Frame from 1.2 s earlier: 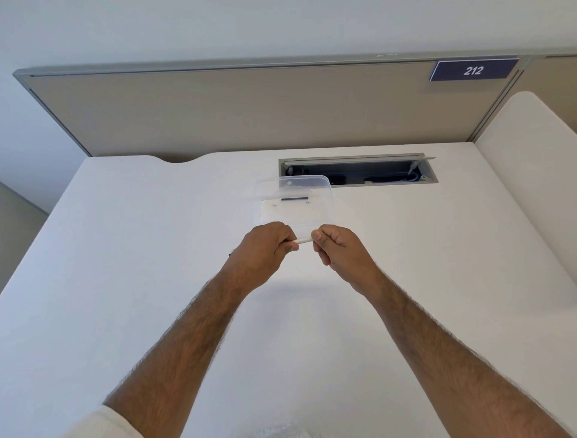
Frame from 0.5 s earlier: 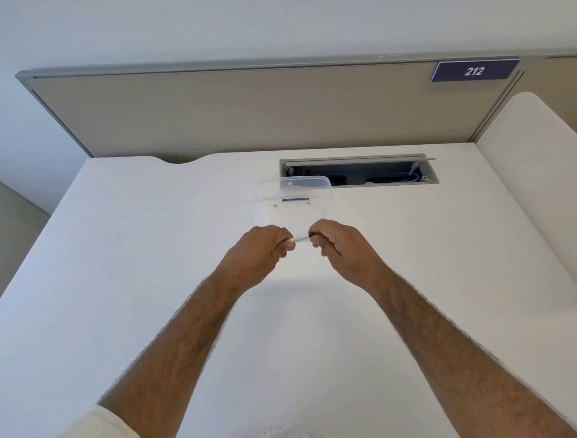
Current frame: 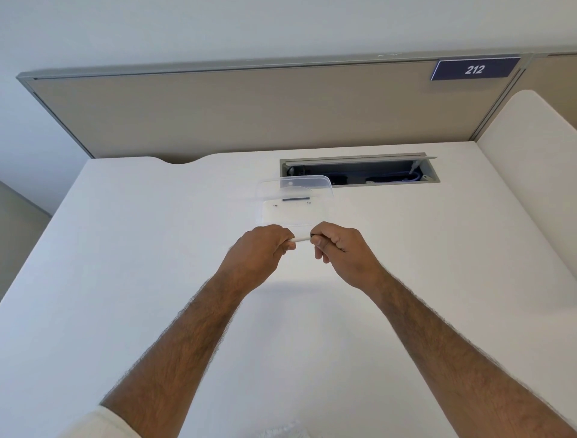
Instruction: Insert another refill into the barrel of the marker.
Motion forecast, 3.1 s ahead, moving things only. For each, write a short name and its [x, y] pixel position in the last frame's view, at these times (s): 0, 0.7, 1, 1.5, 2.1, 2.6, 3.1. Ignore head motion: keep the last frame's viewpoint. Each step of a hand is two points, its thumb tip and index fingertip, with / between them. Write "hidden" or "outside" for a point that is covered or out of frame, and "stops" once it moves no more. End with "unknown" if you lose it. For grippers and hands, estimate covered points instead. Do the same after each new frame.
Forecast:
white marker with black cap: [294, 240] [282, 252] [290, 246] [289, 261] [299, 270] [300, 278] [300, 278]
left hand: [286, 238]/[290, 249] [291, 254]/[295, 259] [287, 245]/[287, 237] [283, 243]/[284, 250] [296, 264]/[294, 267] [297, 273]/[296, 278] [294, 274]/[295, 278]
right hand: [318, 238]/[314, 247] [301, 261]/[302, 265] [304, 261]/[308, 267] [298, 280]/[304, 286] [299, 269]/[303, 273] stops

